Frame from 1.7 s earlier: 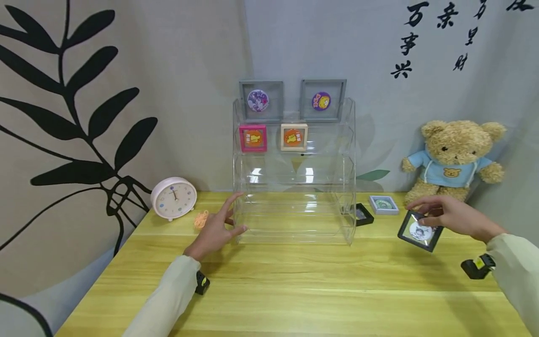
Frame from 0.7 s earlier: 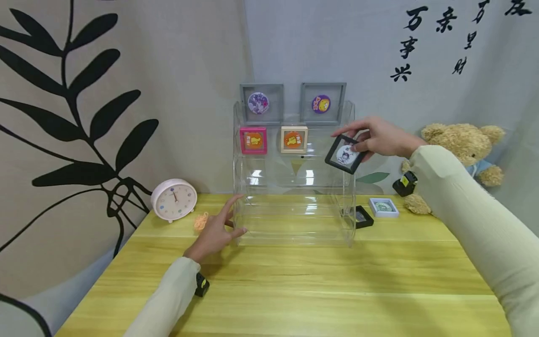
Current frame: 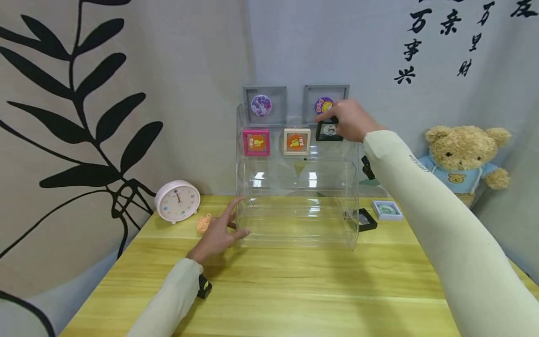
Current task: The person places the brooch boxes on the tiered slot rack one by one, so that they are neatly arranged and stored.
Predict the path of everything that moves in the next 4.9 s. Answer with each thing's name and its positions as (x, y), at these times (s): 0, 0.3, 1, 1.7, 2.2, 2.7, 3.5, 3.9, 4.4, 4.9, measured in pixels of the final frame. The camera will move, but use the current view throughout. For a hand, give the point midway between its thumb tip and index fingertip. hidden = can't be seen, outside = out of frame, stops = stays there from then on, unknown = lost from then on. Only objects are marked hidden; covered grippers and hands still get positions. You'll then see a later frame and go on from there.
black brooch box with white badge: (330, 130) (330, 139) (334, 142) stops
black brooch box with purple and yellow badge: (363, 220) (363, 220) (363, 220) (363, 220) (363, 220) (363, 221) (379, 193) (370, 185) (334, 172) (301, 159)
right hand: (325, 123) (325, 132) (329, 131) (364, 172) (358, 211) (359, 221) (373, 195) (370, 177) (336, 162) (301, 153)

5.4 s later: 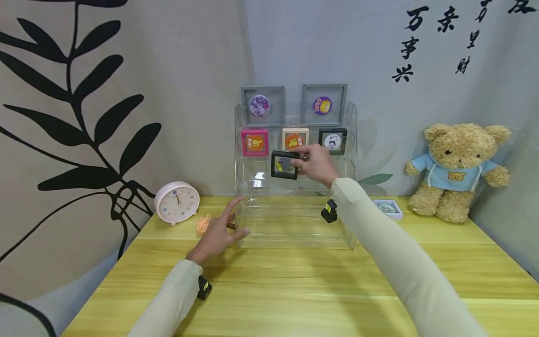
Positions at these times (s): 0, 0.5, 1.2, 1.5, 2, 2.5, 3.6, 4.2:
black brooch box with purple and yellow badge: (285, 165) (272, 173) (261, 173) stops
right hand: (284, 158) (271, 166) (275, 173) (323, 180) (367, 194) (380, 209) (378, 210) (382, 189)

